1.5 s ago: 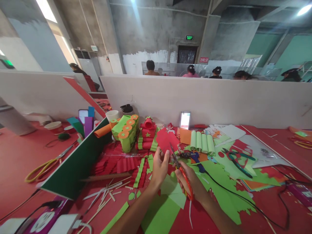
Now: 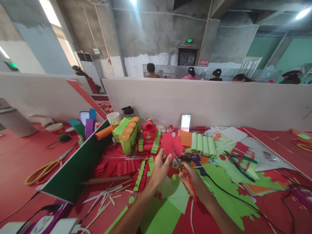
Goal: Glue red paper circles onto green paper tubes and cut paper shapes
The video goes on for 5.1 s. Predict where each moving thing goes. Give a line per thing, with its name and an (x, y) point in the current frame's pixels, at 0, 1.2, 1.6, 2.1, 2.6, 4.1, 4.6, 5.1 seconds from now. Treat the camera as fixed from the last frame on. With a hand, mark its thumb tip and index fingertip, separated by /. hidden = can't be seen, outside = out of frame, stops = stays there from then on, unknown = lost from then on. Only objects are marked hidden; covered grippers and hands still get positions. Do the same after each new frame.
red paper piece: (172, 144) (175, 148) (176, 148) (177, 146) (176, 148) (179, 151) stops
left hand: (174, 154)/(170, 157) (175, 156)/(171, 156) (175, 156)/(171, 156) (174, 154)/(171, 158) (174, 155)/(171, 162) stops
right hand: (177, 173)/(176, 168) (184, 172)/(181, 173) (182, 172)/(181, 172) (183, 171)/(181, 169) (181, 173)/(179, 173) (182, 177)/(181, 174) stops

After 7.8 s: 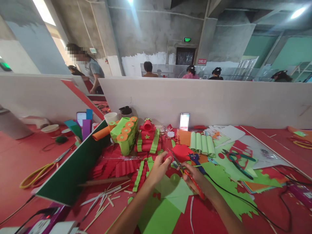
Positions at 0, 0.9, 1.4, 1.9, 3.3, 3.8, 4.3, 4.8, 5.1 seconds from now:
red paper piece: (179, 153) (179, 153) (179, 155) (179, 154) (178, 155) (178, 157) (172, 154) stops
left hand: (173, 156)/(171, 162) (174, 157)/(172, 162) (173, 156)/(169, 160) (172, 154)/(169, 159) (171, 156)/(169, 160) (173, 157)/(171, 161) (173, 155)/(171, 154) (179, 160)/(175, 164) (179, 159)/(176, 162)
right hand: (181, 175)/(177, 170) (181, 174)/(178, 172) (181, 173)/(180, 173) (180, 175)/(178, 174) (179, 175)/(179, 174) (180, 175)/(181, 176) (182, 169)/(179, 167) (180, 171)/(177, 164) (178, 172)/(177, 164)

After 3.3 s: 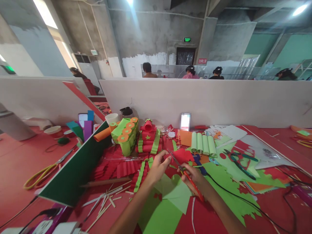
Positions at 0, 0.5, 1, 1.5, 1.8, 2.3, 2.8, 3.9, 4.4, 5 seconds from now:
red paper piece: (179, 156) (179, 158) (173, 155) (173, 153) (174, 153) (170, 154) (169, 156) (168, 156) (168, 156) (163, 153)
left hand: (172, 156)/(170, 161) (174, 158)/(171, 162) (173, 156)/(172, 155) (179, 161)/(176, 164) (179, 160)/(177, 162) (173, 156)/(175, 161) (172, 156)/(171, 165) (173, 156)/(172, 164) (172, 157)/(171, 164) (168, 153)/(167, 161)
right hand: (180, 176)/(179, 175) (181, 176)/(181, 177) (183, 170)/(180, 168) (181, 171)/(178, 165) (179, 173)/(178, 164) (178, 173)/(176, 169) (179, 176)/(174, 169) (178, 175)/(178, 174) (180, 175)/(176, 172) (189, 177)/(182, 177)

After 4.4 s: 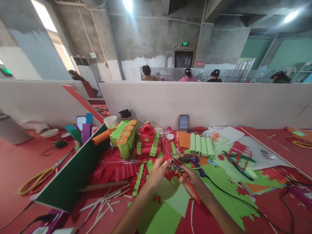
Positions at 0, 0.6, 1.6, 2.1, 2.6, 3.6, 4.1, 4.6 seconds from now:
orange-handled scissors: (183, 175) (186, 177) (185, 124) (191, 126) (190, 137) (188, 174) (184, 172) (184, 171)
red paper piece: (167, 159) (162, 156) (162, 155) (161, 154) (159, 152) (161, 154) (166, 158) (166, 159)
left hand: (171, 159)/(170, 166) (167, 155)/(166, 163) (166, 155)/(165, 162) (164, 154)/(164, 161) (163, 153)/(163, 162) (166, 153)/(165, 163) (172, 160)/(168, 170) (172, 160)/(169, 169)
right hand: (178, 177)/(175, 174) (188, 179)/(180, 179) (182, 126)/(185, 122) (186, 126)/(189, 123) unknown

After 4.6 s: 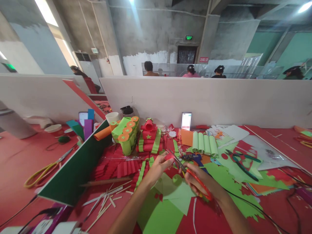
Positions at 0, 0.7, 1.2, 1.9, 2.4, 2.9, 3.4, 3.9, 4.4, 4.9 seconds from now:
left hand: (175, 158)/(172, 167) (172, 153)/(171, 161) (172, 153)/(171, 160) (171, 153)/(170, 162) (171, 154)/(170, 162) (172, 155)/(171, 163) (171, 155)/(169, 163) stops
right hand: (184, 172)/(180, 172) (182, 172)/(179, 170) (180, 170)/(175, 167) (181, 174)/(176, 168) (180, 173)/(178, 171) unknown

